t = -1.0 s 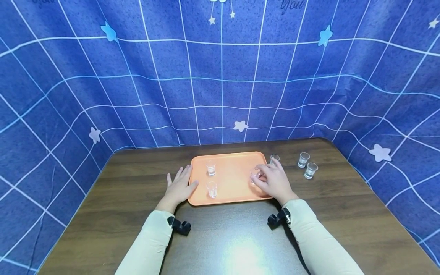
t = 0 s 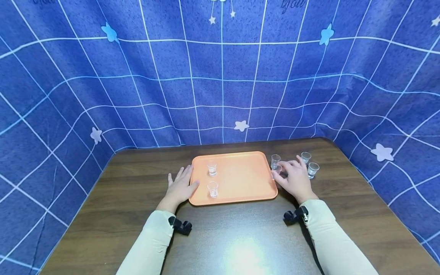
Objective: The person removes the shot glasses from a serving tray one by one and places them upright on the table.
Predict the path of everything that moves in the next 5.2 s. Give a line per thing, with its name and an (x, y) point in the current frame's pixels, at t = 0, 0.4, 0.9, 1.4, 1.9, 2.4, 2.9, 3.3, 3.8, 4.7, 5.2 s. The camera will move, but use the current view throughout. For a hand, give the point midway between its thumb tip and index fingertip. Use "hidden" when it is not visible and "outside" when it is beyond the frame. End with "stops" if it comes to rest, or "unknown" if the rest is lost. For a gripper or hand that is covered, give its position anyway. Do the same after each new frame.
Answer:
right hand: (271, 169) (275, 169) (275, 170) (277, 170) (277, 170) (276, 170) (274, 165) (263, 161) (242, 160) (214, 164) (208, 164)

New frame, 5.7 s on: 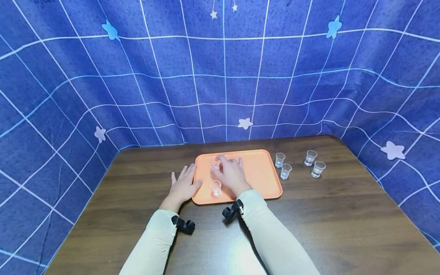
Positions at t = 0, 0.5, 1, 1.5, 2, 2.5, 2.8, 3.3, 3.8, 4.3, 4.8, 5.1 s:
clear shot glass: (215, 170) (216, 171) (225, 171) (235, 174) (250, 175) (269, 174) (282, 173) (300, 173) (314, 175) (321, 181) stops
right hand: (209, 164) (211, 164) (218, 167) (228, 170) (244, 172) (263, 171) (276, 170) (295, 170) (309, 172) (316, 176) (317, 180) (317, 181)

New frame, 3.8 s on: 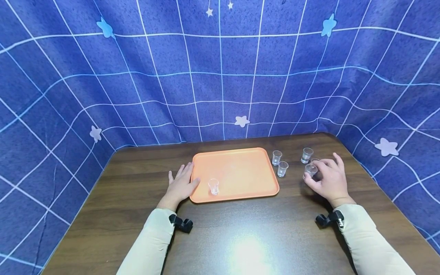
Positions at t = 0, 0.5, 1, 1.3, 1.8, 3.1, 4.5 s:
clear shot glass: (310, 172) (317, 178) (319, 180) (319, 180) (322, 180) hidden (323, 180)
right hand: (305, 169) (312, 173) (313, 177) (314, 178) (317, 179) (290, 163) (221, 175)

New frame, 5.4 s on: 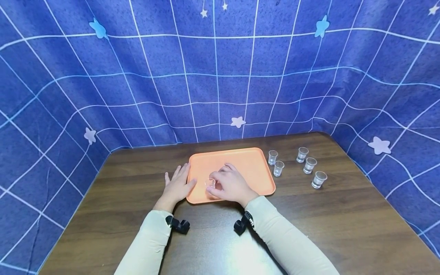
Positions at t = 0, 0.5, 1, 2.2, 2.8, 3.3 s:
clear shot glass: (210, 186) (215, 184) (230, 178) (268, 179) (282, 182) (284, 183)
right hand: (204, 185) (209, 181) (223, 176) (261, 176) (275, 179) (278, 180)

